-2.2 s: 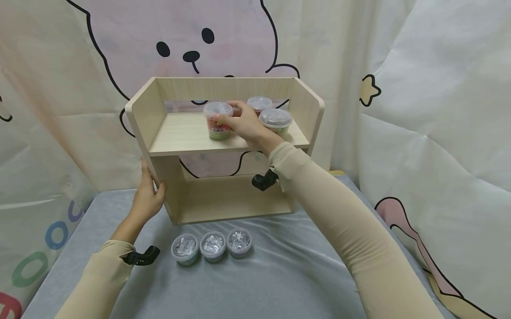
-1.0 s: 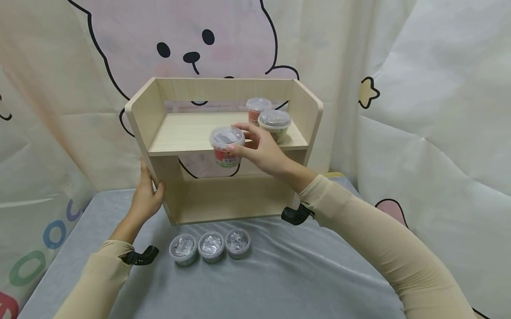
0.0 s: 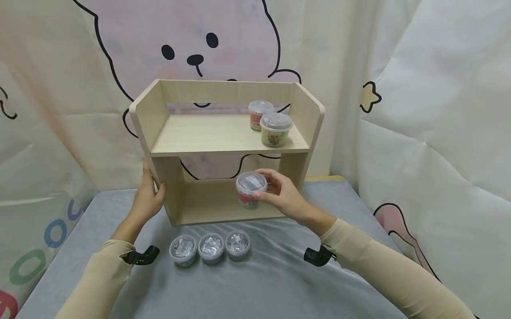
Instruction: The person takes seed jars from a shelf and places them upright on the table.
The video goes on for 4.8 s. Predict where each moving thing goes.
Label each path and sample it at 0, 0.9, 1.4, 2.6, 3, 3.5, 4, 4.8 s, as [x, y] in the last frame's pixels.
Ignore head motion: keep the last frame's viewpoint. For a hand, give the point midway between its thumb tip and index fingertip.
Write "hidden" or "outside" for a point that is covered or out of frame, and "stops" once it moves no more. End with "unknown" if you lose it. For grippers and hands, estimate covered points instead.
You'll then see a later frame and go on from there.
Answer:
clear seed jar with red label: [251, 189] [263, 218] [266, 237] [263, 242] stops
right hand: [256, 184] [269, 217] [271, 235] [271, 236] [270, 225] [274, 202] [283, 174] [299, 131]

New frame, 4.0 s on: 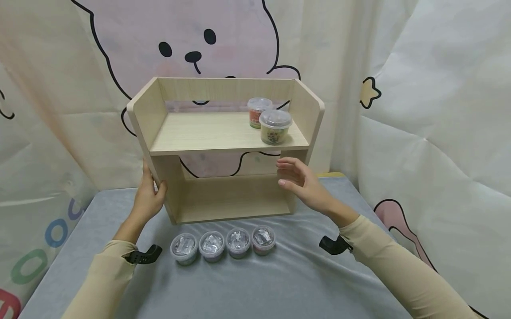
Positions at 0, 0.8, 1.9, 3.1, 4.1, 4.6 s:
wide seed jar with yellow label: [275, 127] [275, 127] [275, 127] [281, 129] [290, 160] [291, 175]
right hand: [282, 172] [298, 128] [284, 114] [289, 119] [299, 152] [298, 170]

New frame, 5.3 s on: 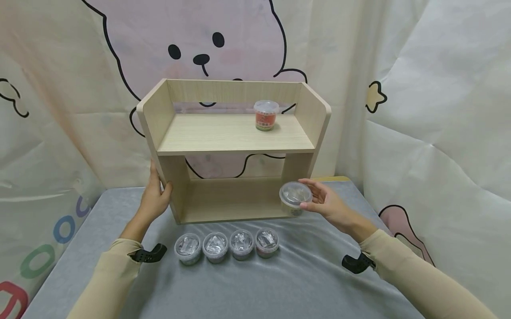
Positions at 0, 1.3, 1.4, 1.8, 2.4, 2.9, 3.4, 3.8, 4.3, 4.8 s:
wide seed jar with yellow label: [295, 198] [294, 236] [293, 237] [293, 239] stops
right hand: [303, 194] [302, 232] [301, 233] [300, 237] [302, 238] [302, 233] [304, 222] [303, 209] [297, 186] [293, 167]

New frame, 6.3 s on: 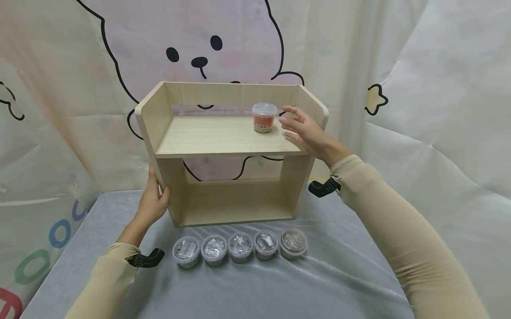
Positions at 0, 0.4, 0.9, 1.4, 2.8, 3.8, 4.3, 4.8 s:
clear seed jar with red label: [264, 118] [264, 118] [265, 118] [265, 118] [264, 120] [270, 134] [275, 146] [282, 156]
right hand: [285, 113] [279, 107] [273, 106] [269, 108] [268, 110] [275, 125] [281, 138] [290, 149]

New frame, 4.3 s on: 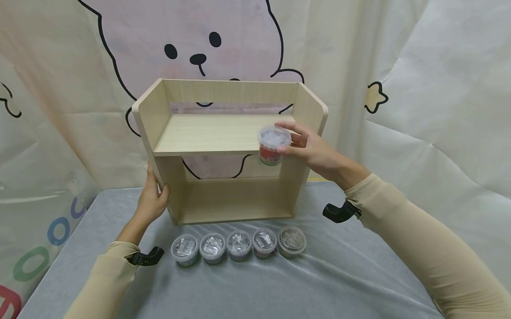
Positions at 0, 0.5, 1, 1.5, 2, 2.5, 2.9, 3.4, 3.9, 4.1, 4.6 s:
clear seed jar with red label: [274, 144] [281, 155] [289, 165] [297, 175] [300, 183] [306, 192] [309, 199] [313, 207] [318, 215] [318, 219] [320, 229]
right hand: [280, 136] [289, 147] [296, 159] [304, 170] [308, 178] [314, 188] [316, 195] [321, 204] [325, 213] [327, 217] [328, 227]

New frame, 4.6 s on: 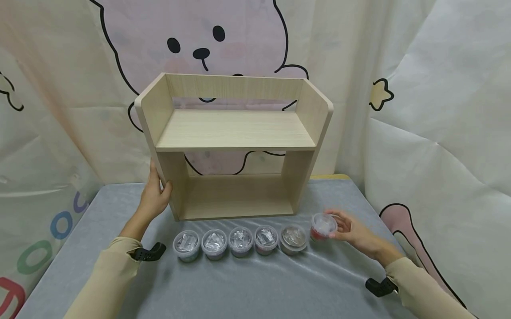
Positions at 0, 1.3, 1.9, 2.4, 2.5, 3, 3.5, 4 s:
clear seed jar with red label: [323, 227] [320, 238] stops
right hand: [331, 226] [328, 237] [329, 237] [329, 228] [329, 226] [331, 222] [328, 222] [326, 219]

